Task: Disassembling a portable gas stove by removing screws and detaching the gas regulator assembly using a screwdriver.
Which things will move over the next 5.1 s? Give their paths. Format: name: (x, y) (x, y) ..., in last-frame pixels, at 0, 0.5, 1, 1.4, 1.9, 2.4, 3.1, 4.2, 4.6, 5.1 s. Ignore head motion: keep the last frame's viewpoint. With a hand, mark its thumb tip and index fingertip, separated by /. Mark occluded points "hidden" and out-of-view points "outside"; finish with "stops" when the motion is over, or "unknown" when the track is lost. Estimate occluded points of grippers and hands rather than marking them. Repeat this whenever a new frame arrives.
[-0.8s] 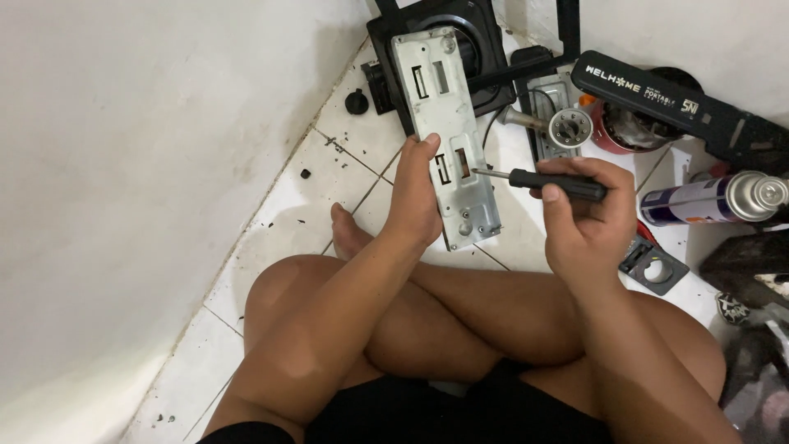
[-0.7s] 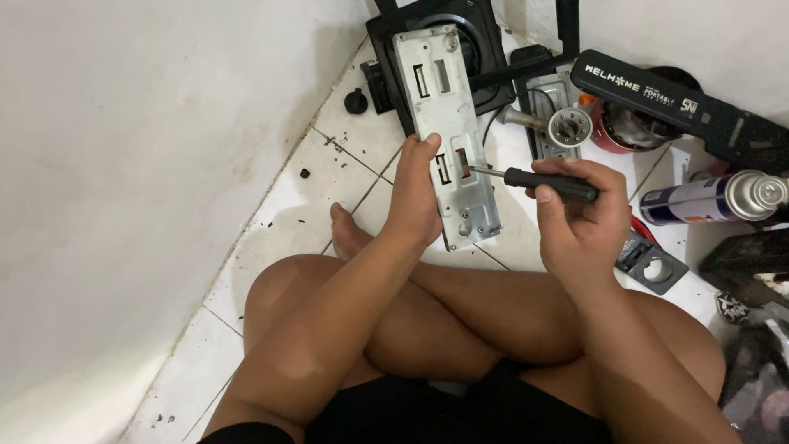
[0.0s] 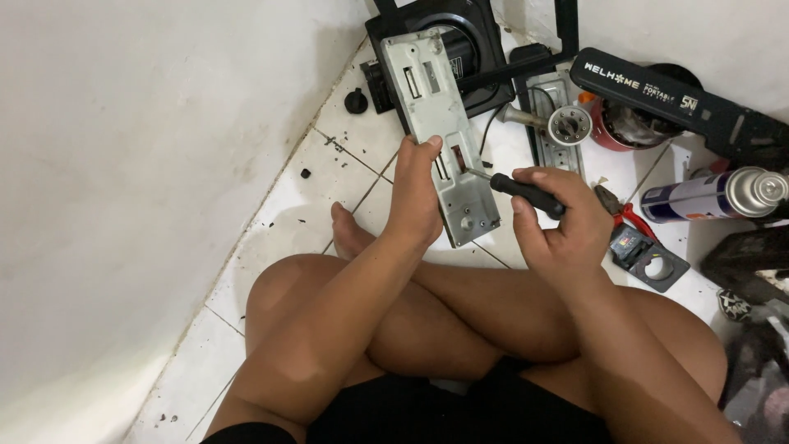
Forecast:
silver metal stove regulator plate: (440, 133) (437, 134) (436, 132) (445, 121) (428, 105) (437, 97) (430, 114) (432, 110) (429, 106) (427, 106)
black-handled screwdriver: (515, 189) (516, 189) (548, 178) (593, 168) (513, 195) (537, 183) (570, 180) (585, 191) (565, 183) (554, 185)
left hand: (442, 134)/(435, 143) (452, 134)/(445, 139) (433, 136)/(438, 130) (426, 140)/(439, 121) (410, 132)/(418, 102) (442, 137)/(410, 104) (435, 128)/(416, 114) (431, 122)/(427, 117) (433, 121)/(413, 115) (434, 124)/(411, 116)
right hand: (512, 194)/(532, 178) (514, 194)/(532, 183) (555, 187)/(589, 161) (588, 187)/(592, 145) (489, 223)/(498, 171) (490, 211)/(536, 143) (515, 195)/(565, 142) (544, 181)/(558, 148) (513, 197)/(558, 135) (512, 184)/(551, 164)

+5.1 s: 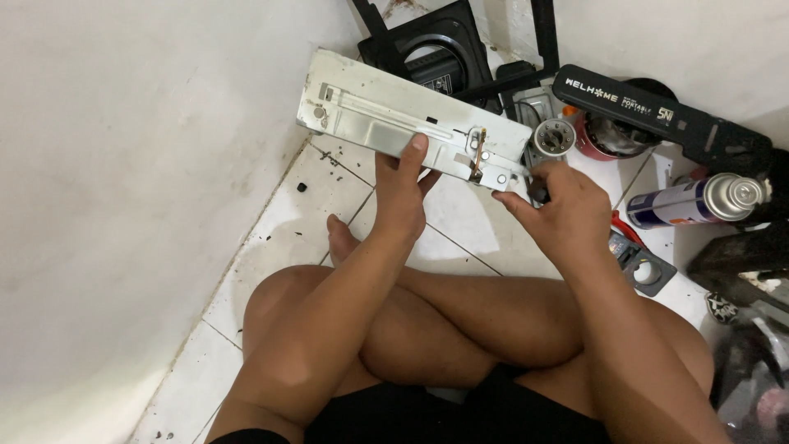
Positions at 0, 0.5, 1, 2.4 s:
black-handled screwdriver: (540, 191) (555, 196) (565, 187) (542, 196)
right hand: (500, 192)/(537, 172) (520, 193)/(530, 173) (543, 167)/(540, 159) (504, 193)/(528, 168)

